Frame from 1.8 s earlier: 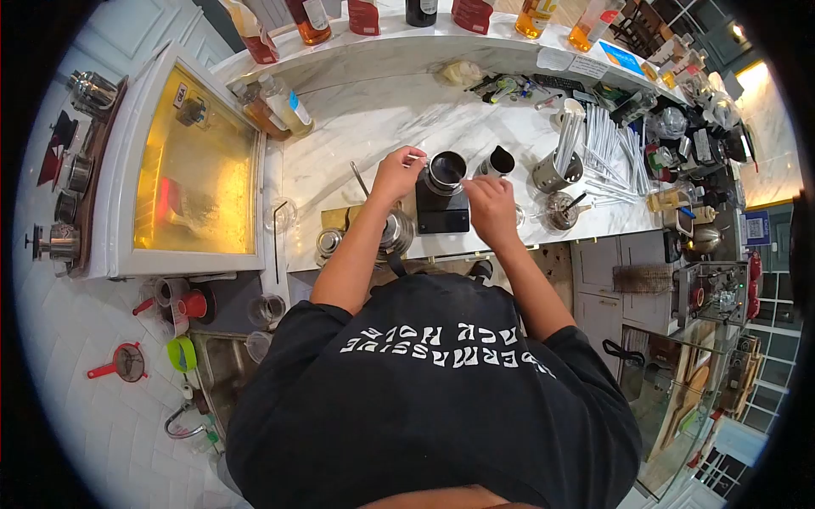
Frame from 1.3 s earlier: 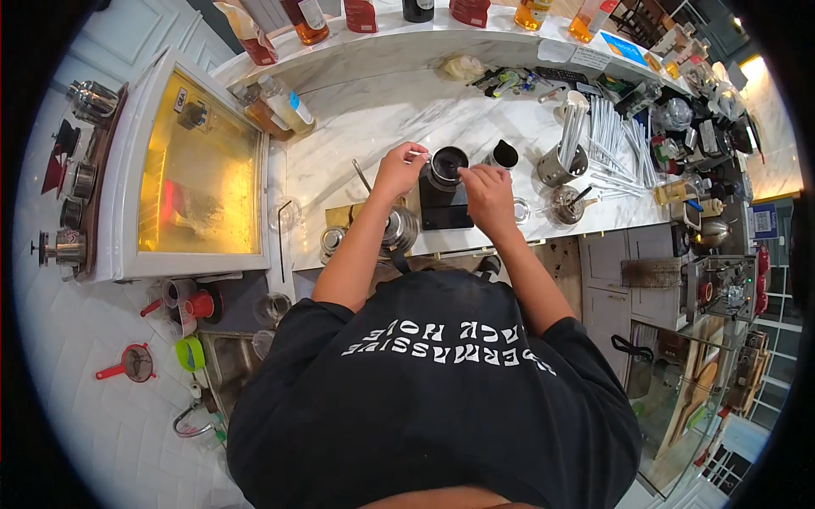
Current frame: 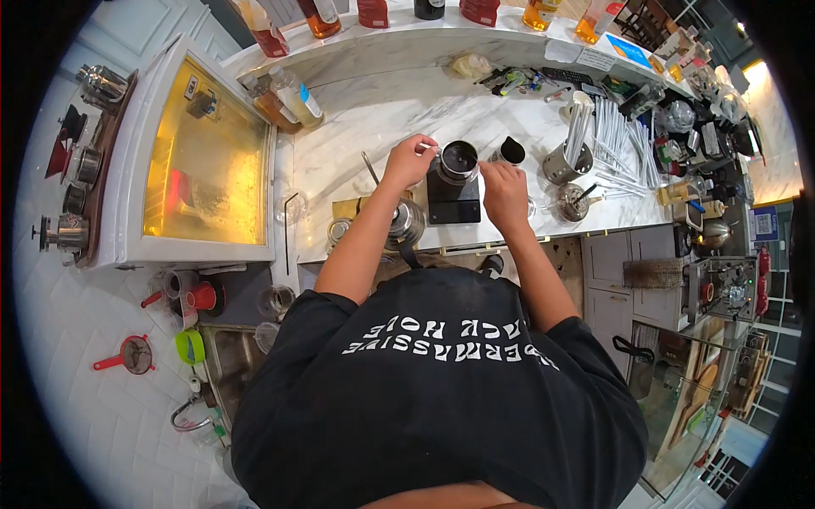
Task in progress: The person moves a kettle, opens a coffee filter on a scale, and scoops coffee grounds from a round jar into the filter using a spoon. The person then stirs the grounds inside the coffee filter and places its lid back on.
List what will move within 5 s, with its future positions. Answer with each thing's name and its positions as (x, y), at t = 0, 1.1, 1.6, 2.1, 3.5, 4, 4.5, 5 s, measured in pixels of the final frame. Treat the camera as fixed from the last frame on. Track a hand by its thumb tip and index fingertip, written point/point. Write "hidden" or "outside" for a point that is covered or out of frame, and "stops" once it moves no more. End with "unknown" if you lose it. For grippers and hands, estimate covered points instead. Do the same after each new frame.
small dark spoon: (470, 162) (464, 159) (467, 157) (472, 160) (463, 154) (471, 152) (473, 155) (480, 146)
left hand: (436, 149)/(433, 146) (438, 144)/(441, 139) (439, 145)/(439, 139) (439, 144)/(439, 139) (439, 146)/(439, 142) (437, 146)/(436, 142) (433, 146)/(430, 138) (425, 176)/(418, 163)
right hand: (487, 178)/(480, 164) (481, 174)/(474, 161) (484, 171)/(476, 158) (487, 172)/(479, 160) (483, 164)/(473, 156) (486, 161)/(480, 154) (485, 165)/(481, 157) (496, 164)/(494, 155)

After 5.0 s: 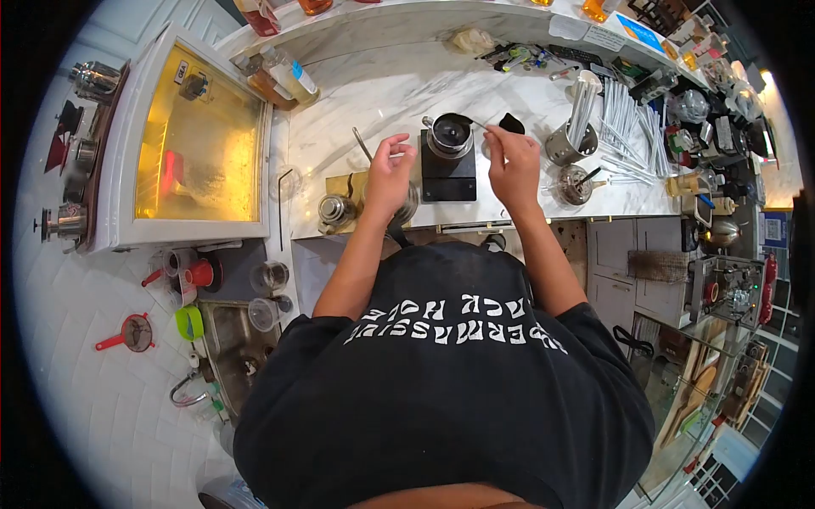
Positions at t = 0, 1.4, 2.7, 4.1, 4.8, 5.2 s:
round metal coffee filter lid: hidden (517, 185) (512, 192) (446, 130) stops
small dark spoon: (471, 121) (522, 124) stops
left hand: (413, 152)/(407, 138) (498, 186)/(493, 176) (459, 226)/(459, 213) (407, 227)/(407, 213) (408, 260)/(405, 248) (318, 229)/(312, 224)
right hand: (488, 141)/(485, 130) (518, 194)/(521, 179) (522, 197)/(511, 194) (444, 151)/(448, 120) (473, 199)/(486, 173) (403, 226)/(405, 215)

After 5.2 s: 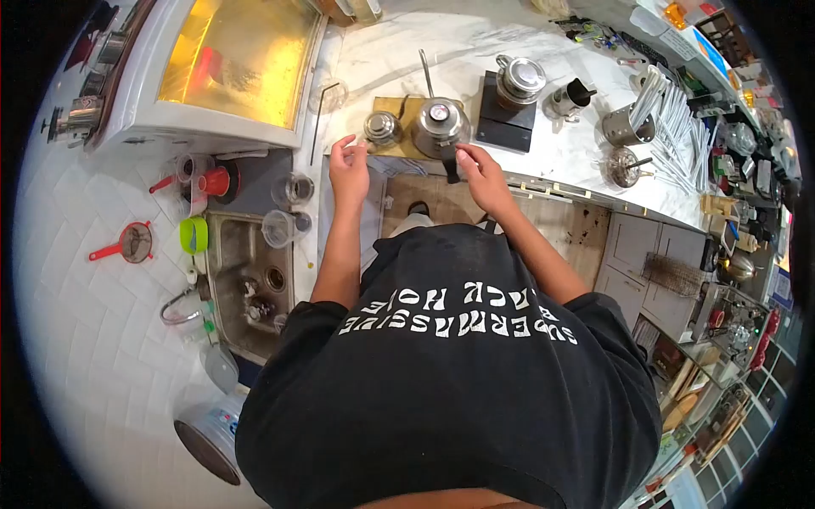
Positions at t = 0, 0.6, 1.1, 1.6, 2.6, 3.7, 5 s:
left hand: (363, 143)/(356, 137) (371, 141)/(370, 148) stops
right hand: (459, 155)/(460, 147) (441, 144)/(439, 154) (444, 143)/(444, 153) (449, 147)/(449, 152) (434, 140)/(437, 146) (433, 139)/(432, 152) (430, 140)/(429, 153)

